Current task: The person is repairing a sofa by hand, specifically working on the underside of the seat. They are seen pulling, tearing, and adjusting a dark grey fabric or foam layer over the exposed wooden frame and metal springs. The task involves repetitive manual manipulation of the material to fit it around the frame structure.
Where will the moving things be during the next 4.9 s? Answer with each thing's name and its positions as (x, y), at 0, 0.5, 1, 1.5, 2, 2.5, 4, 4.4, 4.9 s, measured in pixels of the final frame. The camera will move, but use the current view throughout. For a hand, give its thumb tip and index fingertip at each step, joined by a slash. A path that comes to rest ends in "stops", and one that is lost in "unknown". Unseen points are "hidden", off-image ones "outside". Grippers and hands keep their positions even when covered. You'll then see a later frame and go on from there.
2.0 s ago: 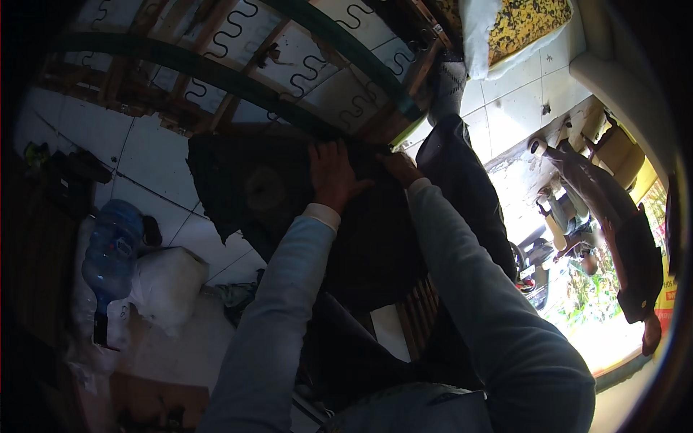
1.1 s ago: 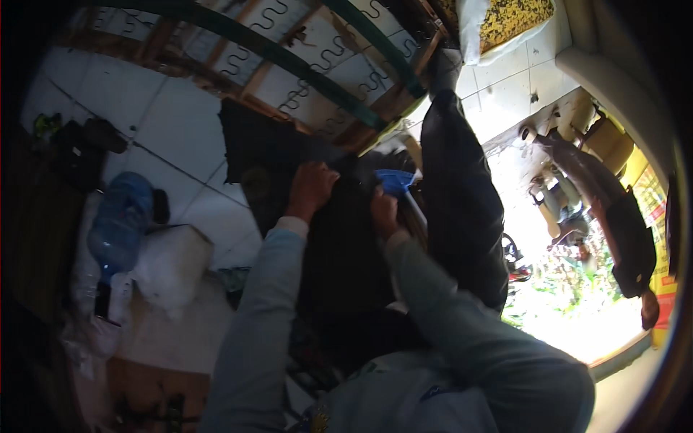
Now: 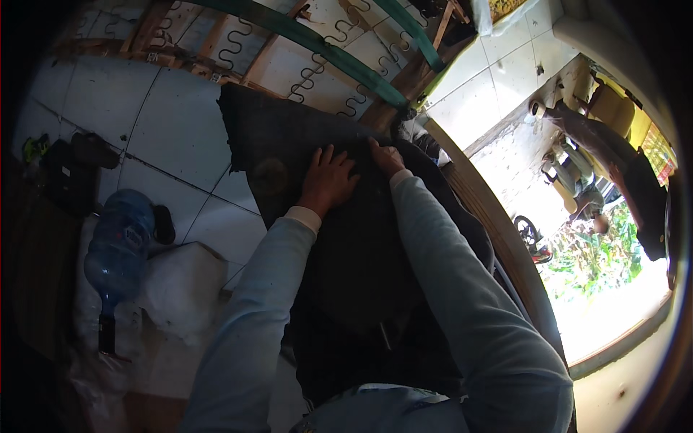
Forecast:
dark grey fabric sheet: (341, 211) (335, 211) (330, 223) (323, 221) (316, 227) (307, 226) (294, 237) (293, 239) (286, 237)
left hand: (357, 177)/(351, 160) (359, 143)/(351, 134) (349, 141)/(346, 129) (350, 140)/(351, 135) (340, 136)/(341, 130) (337, 139)/(338, 133) (356, 151)/(342, 144) (342, 160)/(332, 160) (338, 167)/(330, 168)
right hand: (368, 138)/(383, 152) (365, 125)/(365, 141) (354, 153)/(352, 149) (357, 134)/(353, 142) (349, 130)/(341, 144) (348, 130)/(341, 145) (341, 161)/(332, 170) (351, 170)/(334, 169) (350, 152)/(335, 161)

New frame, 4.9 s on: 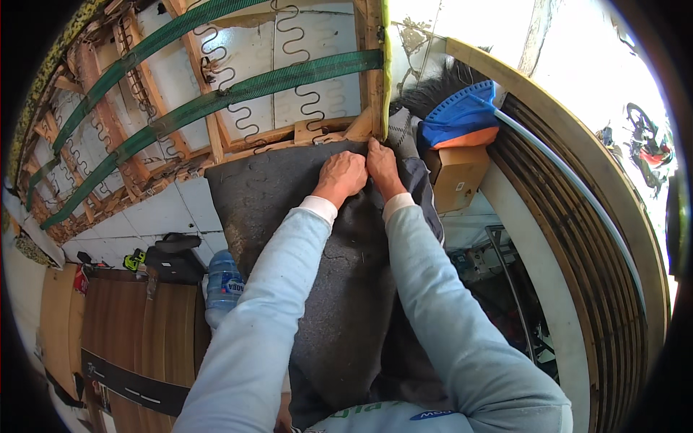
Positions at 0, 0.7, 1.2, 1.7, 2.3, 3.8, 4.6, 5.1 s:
dark grey fabric sheet: (336, 260) (338, 269) (338, 257) (312, 262) (297, 269) stops
left hand: (359, 166)/(356, 168) (334, 186)/(326, 185) (293, 171)/(278, 172) (301, 188)/(298, 191) (282, 175)/(261, 161) (250, 190)/(244, 194) (240, 237)/(240, 233) (229, 176)/(228, 180)
right hand: (371, 136)/(367, 150) (348, 161)/(349, 173) (310, 186)/(323, 183) (292, 154)/(309, 159) (291, 168)/(310, 162) (238, 172)/(264, 171) (237, 209)/(254, 213) (230, 234)/(250, 236)

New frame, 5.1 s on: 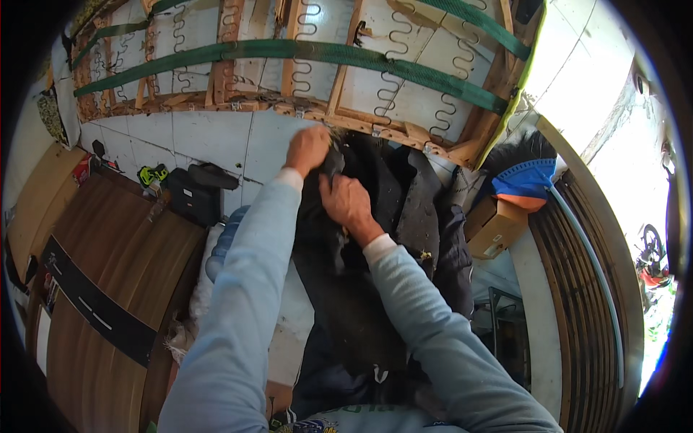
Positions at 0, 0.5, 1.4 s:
dark grey fabric sheet: (357, 249) (371, 239) (442, 275)
left hand: (338, 133)/(330, 136) (285, 185)/(314, 191) (399, 235)/(408, 201)
right hand: (321, 184)/(334, 196) (416, 222)/(441, 217) (475, 317)/(493, 276)

